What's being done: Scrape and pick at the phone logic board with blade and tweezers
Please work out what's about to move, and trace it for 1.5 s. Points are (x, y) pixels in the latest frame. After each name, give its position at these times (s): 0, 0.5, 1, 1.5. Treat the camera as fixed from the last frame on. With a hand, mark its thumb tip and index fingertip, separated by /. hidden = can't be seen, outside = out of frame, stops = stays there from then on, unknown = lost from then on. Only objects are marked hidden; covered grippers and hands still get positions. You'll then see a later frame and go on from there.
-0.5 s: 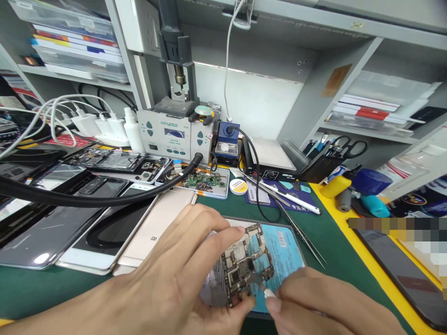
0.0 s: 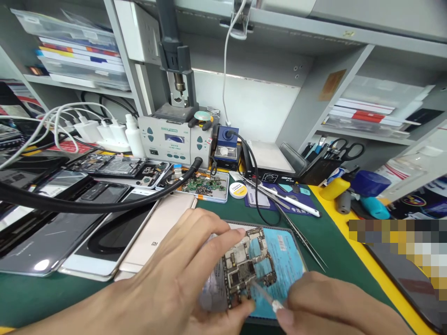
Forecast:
gold-handled blade knife: hidden (400, 299) (402, 290) (330, 232)
left hand: (236, 284)/(246, 240) (235, 290)/(243, 240) (230, 283)/(243, 241) (213, 281)/(244, 238)

